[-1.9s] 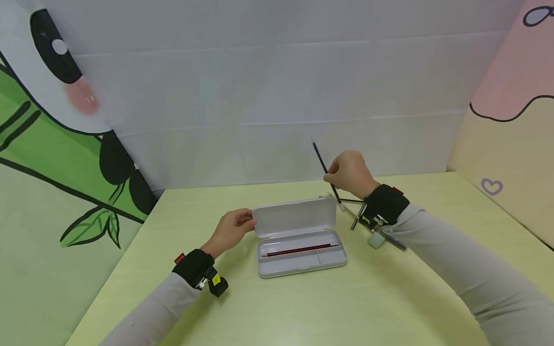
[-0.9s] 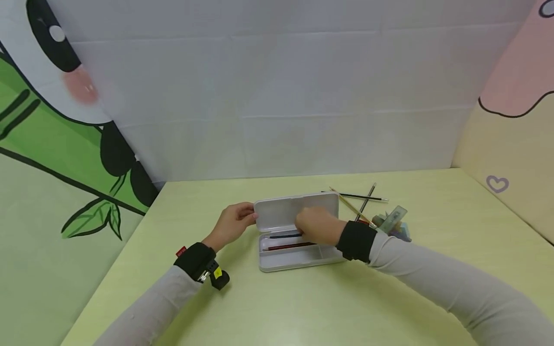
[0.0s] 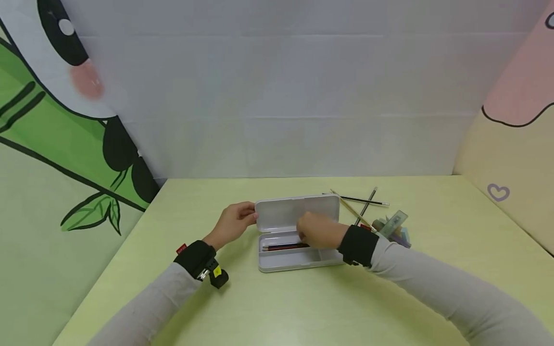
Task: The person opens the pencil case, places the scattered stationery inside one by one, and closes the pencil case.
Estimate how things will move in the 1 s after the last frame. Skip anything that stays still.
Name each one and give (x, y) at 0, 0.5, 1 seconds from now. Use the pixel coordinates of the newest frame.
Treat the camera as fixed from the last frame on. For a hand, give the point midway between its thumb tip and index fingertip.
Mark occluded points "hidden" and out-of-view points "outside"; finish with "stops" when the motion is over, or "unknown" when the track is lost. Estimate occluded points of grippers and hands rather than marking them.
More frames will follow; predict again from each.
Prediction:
right hand: (295, 238) (304, 211) unknown

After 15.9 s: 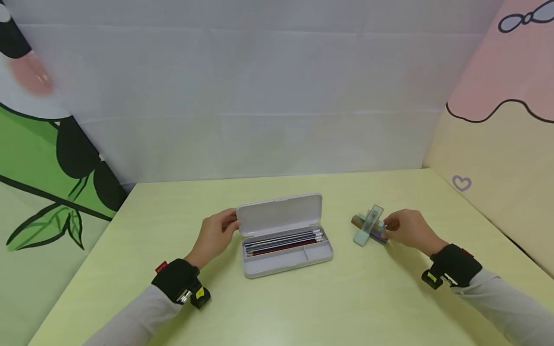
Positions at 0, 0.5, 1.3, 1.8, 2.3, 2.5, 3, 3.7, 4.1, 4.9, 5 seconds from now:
light blue eraser: (383, 227) (384, 224) (336, 238) (311, 249) stops
translucent green rectangular case: (369, 225) (369, 225) (369, 225) (369, 225) (369, 225) (369, 225) (369, 225) (363, 227) (361, 227) (342, 226) (330, 227)
right hand: (374, 229) (376, 226) (332, 239) (306, 246) (304, 247) (304, 247) (330, 225) (364, 226) (361, 226) (344, 224) (333, 226)

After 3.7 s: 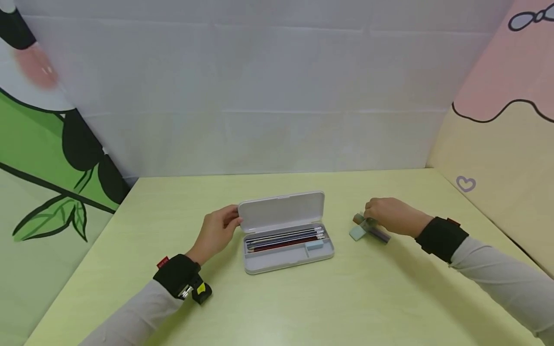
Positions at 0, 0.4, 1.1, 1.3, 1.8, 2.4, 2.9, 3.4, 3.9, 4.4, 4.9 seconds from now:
translucent green rectangular case: (365, 226) (364, 227) (344, 225) (333, 226) (279, 247) (270, 252) stops
right hand: (366, 225) (363, 225) (346, 223) (335, 225) (284, 243) (272, 249) (269, 249) (270, 250) (294, 237) (352, 205) (366, 211)

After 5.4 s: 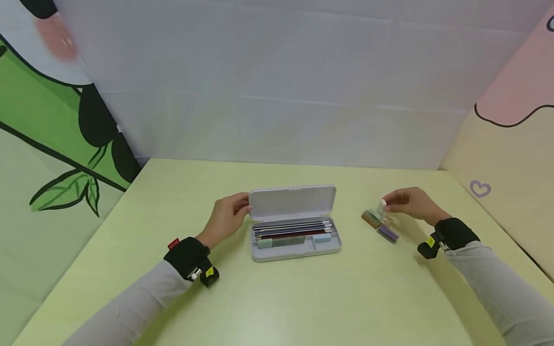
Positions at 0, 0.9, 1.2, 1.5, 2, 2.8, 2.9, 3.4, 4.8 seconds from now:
white eraser: (382, 206) (339, 217) (327, 233) (320, 241) stops
right hand: (376, 205) (331, 219) (319, 233) (312, 242) (311, 244) (312, 240) (312, 240) (311, 241) (359, 213)

